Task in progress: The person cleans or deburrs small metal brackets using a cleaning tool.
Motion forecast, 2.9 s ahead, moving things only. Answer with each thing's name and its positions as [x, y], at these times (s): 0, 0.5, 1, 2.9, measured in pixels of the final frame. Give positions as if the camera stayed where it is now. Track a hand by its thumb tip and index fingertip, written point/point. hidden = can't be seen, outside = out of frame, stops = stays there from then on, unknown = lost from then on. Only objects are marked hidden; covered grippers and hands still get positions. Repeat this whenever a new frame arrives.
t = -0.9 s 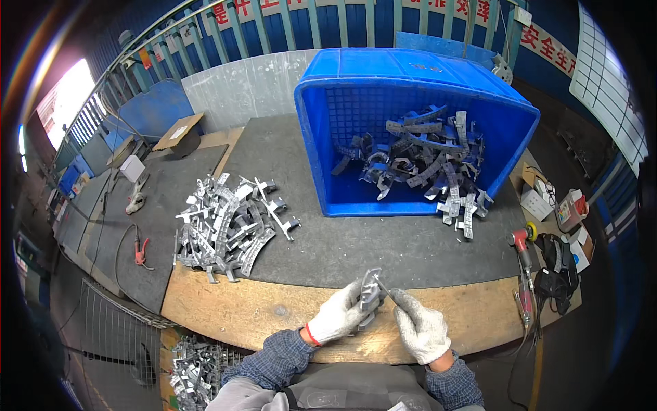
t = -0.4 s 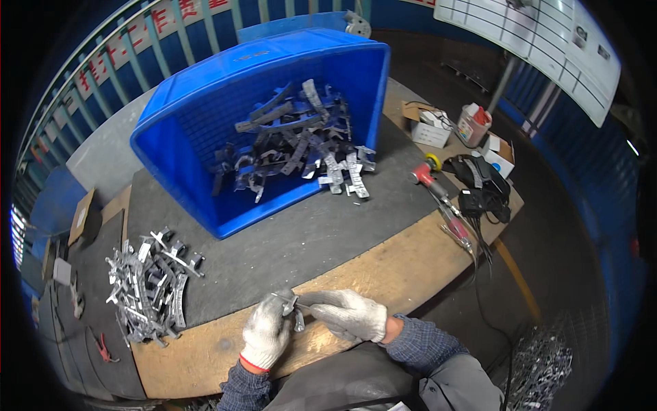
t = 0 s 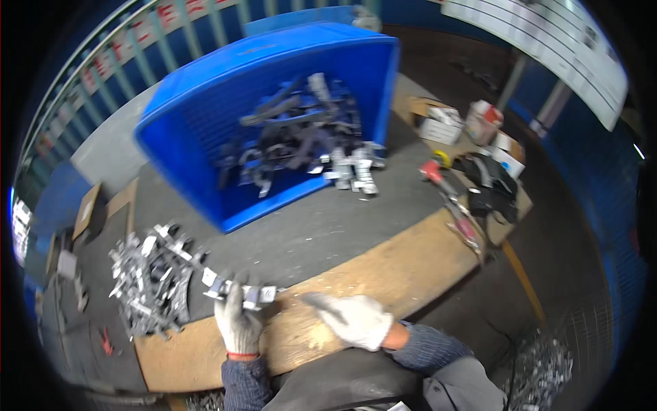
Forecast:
curved metal bracket: [240, 292] [259, 292] [302, 320] hidden
thin metal deburring tool: [299, 297] [311, 296] [316, 309] [343, 287]
curved metal bracket: [256, 173] [256, 173] [256, 173] [279, 179]
left hand: [238, 286]/[230, 272] [261, 289]/[246, 272] [304, 308]/[306, 299] [266, 197]/[264, 192]
right hand: [321, 315]/[307, 294] [331, 310]/[323, 295] [316, 315]/[318, 308] [347, 300]/[351, 294]

